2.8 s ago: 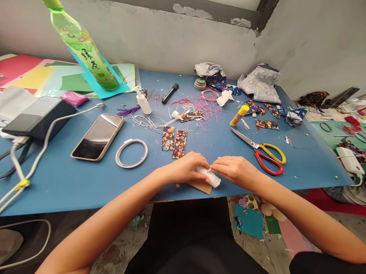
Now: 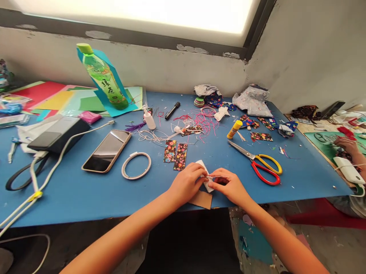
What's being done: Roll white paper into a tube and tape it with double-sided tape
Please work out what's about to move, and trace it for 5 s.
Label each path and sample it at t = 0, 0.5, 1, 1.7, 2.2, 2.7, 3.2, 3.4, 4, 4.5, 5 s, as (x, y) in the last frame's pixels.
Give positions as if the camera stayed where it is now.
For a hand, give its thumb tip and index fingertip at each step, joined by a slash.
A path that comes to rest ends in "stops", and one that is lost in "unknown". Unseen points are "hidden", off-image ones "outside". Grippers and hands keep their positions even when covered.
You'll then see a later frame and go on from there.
left hand: (205, 176)/(207, 178) (206, 177)/(208, 177) (207, 177)/(207, 177) (207, 177)/(208, 177) (208, 176)/(209, 177) (209, 176)/(209, 177) (202, 175)/(205, 174) (200, 170)/(204, 169) (205, 173)/(208, 173) (204, 174)/(205, 173) (207, 174)/(211, 173)
right hand: (208, 182)/(207, 179) (211, 179)/(212, 185) (231, 185)/(226, 185) (219, 186)/(215, 185) (262, 209)/(264, 220) (244, 194)/(237, 190) (212, 173)/(209, 175) (211, 170)/(207, 174) (209, 173)/(205, 172) (209, 172)/(205, 173) (211, 173)/(202, 170)

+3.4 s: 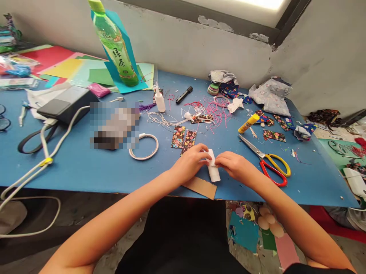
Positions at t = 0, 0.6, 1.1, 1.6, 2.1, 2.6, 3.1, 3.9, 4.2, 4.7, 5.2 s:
white paper tube: (213, 166) (212, 166) (213, 165) (214, 166) (214, 169) (213, 167) (213, 168) (216, 168) (215, 171) (220, 177) (224, 176)
left hand: (207, 161)/(211, 161) (213, 164)/(215, 165) (212, 166)/(212, 165) (215, 166)/(218, 165) (216, 165)/(216, 167) (212, 172)/(213, 164) (213, 172)/(215, 164) (214, 162)/(211, 165) (215, 165)/(213, 168) (221, 180)/(220, 170) (225, 174)/(227, 171)
right hand: (219, 163)/(214, 166) (218, 165)/(213, 164) (217, 165)/(212, 164) (220, 166)/(211, 162) (219, 165)/(213, 164) (220, 168)/(216, 167) (221, 167)/(216, 166) (221, 163)/(217, 162) (221, 163)/(218, 164) (222, 166)/(219, 170) (228, 166)/(227, 172)

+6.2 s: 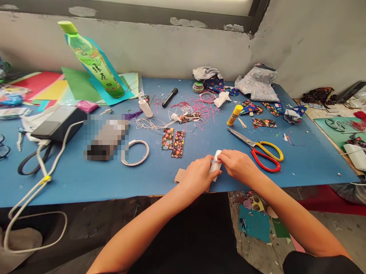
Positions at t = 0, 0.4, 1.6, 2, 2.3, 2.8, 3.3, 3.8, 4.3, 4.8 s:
white paper tube: (216, 164) (216, 157) (216, 157) (217, 156) (216, 153) (216, 154) (214, 155) (215, 155) stops
left hand: (219, 171)/(215, 164) (212, 162)/(216, 157) (215, 155)/(216, 157) (217, 154)/(217, 155) (215, 151)/(215, 153) (214, 153)/(214, 153) (215, 156)/(213, 153) (215, 152)/(214, 153) (215, 151)/(215, 152) (217, 158)/(215, 152)
right hand: (222, 159)/(219, 162) (224, 156)/(220, 158) (220, 153)/(218, 155) (218, 151)/(216, 154) (216, 152)/(215, 151) (217, 150)/(217, 152) (220, 149)/(217, 152) (219, 148)/(216, 152) (216, 152)/(218, 151) (221, 152)/(219, 156)

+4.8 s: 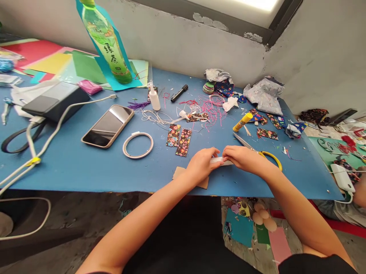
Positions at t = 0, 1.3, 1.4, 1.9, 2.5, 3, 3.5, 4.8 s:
white paper tube: (221, 161) (223, 162) (223, 162) (225, 164) (226, 165) (226, 169) (227, 169) (226, 166)
left hand: (222, 162)/(220, 156) (224, 163)/(222, 158) (222, 164)/(222, 158) (224, 161)/(223, 159) (224, 160)/(222, 162) (225, 164)/(224, 162) (224, 164)/(224, 165) (223, 169)/(225, 162)
right hand: (226, 157)/(223, 161) (227, 159)/(226, 162) (229, 159)/(226, 161) (230, 158)/(226, 160) (224, 160)/(226, 161) (227, 163)/(228, 166) (236, 167)/(235, 170) (228, 161)/(228, 164)

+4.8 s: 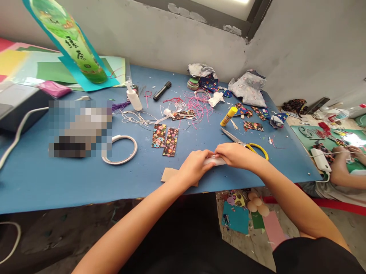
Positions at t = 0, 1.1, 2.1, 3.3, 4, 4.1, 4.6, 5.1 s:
white paper tube: (215, 161) (217, 158) (209, 153) (210, 153) stops
left hand: (213, 164)/(214, 157) (215, 155)/(213, 157) (208, 156)/(210, 150) (209, 154)/(211, 150) stops
right hand: (217, 156)/(217, 158) (214, 158)/(216, 156) (216, 148)/(210, 150) (213, 150)/(214, 152) (221, 155)/(219, 154) (221, 155)/(218, 155) (220, 150)/(217, 150) (215, 154)/(214, 154)

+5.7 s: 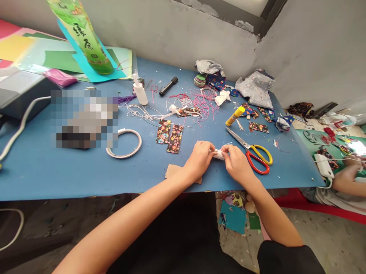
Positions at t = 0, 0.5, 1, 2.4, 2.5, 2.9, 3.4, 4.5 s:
right hand: (224, 152)/(222, 154) (224, 154)/(223, 154) (221, 156)/(218, 157) (223, 155)/(218, 152) (223, 153)/(216, 151) (219, 151)/(214, 150) (220, 149)/(217, 151) (217, 147)/(215, 149)

